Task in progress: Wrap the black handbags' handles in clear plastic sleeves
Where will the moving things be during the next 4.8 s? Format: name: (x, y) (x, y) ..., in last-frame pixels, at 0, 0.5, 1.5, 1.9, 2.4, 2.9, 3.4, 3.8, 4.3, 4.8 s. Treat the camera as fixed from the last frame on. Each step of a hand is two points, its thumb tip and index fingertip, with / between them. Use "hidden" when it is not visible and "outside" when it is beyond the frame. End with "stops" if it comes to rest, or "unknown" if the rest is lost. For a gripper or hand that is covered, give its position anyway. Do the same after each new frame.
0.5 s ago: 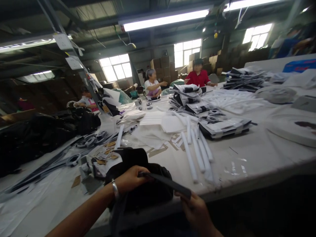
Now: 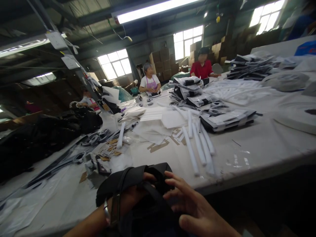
black handbag: (136, 194) (145, 176) (147, 177) (145, 176) (146, 176) stops
clear plastic sleeve: (117, 211) (137, 195) (123, 195) (124, 195) (125, 194) (128, 195) (131, 196) (132, 198) (132, 199) (136, 201)
left hand: (154, 186)/(155, 179) (156, 163)/(152, 173) (148, 158)/(147, 163) (150, 157)/(148, 162) (152, 160)/(152, 160) (156, 162)/(156, 162) (157, 164)/(159, 162) (157, 165)/(159, 164) (155, 167)/(156, 164) (157, 169)/(160, 169)
right hand: (176, 221)/(167, 185) (173, 155)/(166, 150) (167, 157)/(160, 154) (160, 166)/(157, 159) (158, 170)/(159, 163) (157, 172)/(158, 164) (156, 172)/(157, 163) (157, 171)/(157, 163) (155, 174)/(156, 167) (155, 174)/(157, 169)

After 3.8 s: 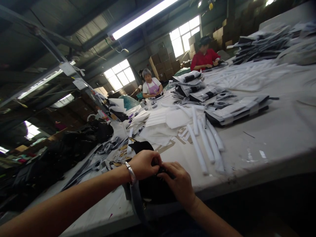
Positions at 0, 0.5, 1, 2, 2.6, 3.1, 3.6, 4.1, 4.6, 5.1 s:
clear plastic sleeve: (137, 199) (137, 200) (140, 202) (143, 199) (137, 208) (134, 215) (136, 213) (136, 209) (145, 178) (148, 177)
left hand: (158, 167)/(160, 166) (156, 169)/(158, 166) (159, 170)/(162, 170) (159, 170)/(163, 164) (156, 177)/(161, 169) (159, 184)/(160, 173) (158, 181)/(159, 174) (157, 181)/(158, 173) (156, 177)/(153, 172) (157, 177)/(156, 172)
right hand: (160, 173)/(159, 164) (158, 175)/(159, 168) (159, 175)/(160, 171) (163, 174)/(160, 167) (159, 173)/(161, 174) (161, 176)/(161, 177) (189, 181)/(189, 182) (179, 176)/(176, 168) (161, 177)/(161, 175) (163, 178)/(163, 176)

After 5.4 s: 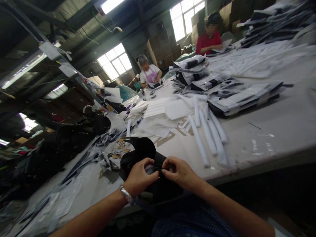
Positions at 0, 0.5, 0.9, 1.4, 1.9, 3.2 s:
black handbag: (150, 176) (150, 178) (150, 175) (147, 178) (148, 173) (137, 181)
clear plastic sleeve: (149, 171) (151, 172) (150, 171) (150, 174) (154, 177) (142, 187)
left hand: (158, 173)/(157, 166) (157, 174)/(158, 168) (158, 173)/(157, 167) (157, 176)/(157, 170) (159, 177)/(159, 169) (124, 175)/(131, 169)
right hand: (164, 173)/(164, 170) (164, 174)/(165, 169) (164, 173)/(165, 170) (164, 176)/(164, 174) (167, 178)/(166, 176) (163, 171)/(149, 168)

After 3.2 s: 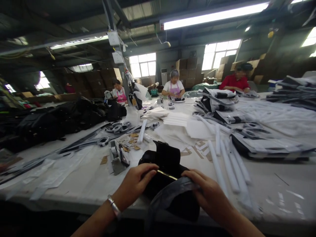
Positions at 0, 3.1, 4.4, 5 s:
black handbag: (167, 184) (205, 229) outside outside
clear plastic sleeve: (168, 193) (217, 229) (215, 220) (235, 196)
left hand: (157, 172)/(161, 170) (188, 209)/(195, 203) outside (207, 199)/(193, 191)
right hand: (194, 186)/(180, 176) (243, 218)/(226, 204) (262, 211)/(242, 184) outside/(284, 177)

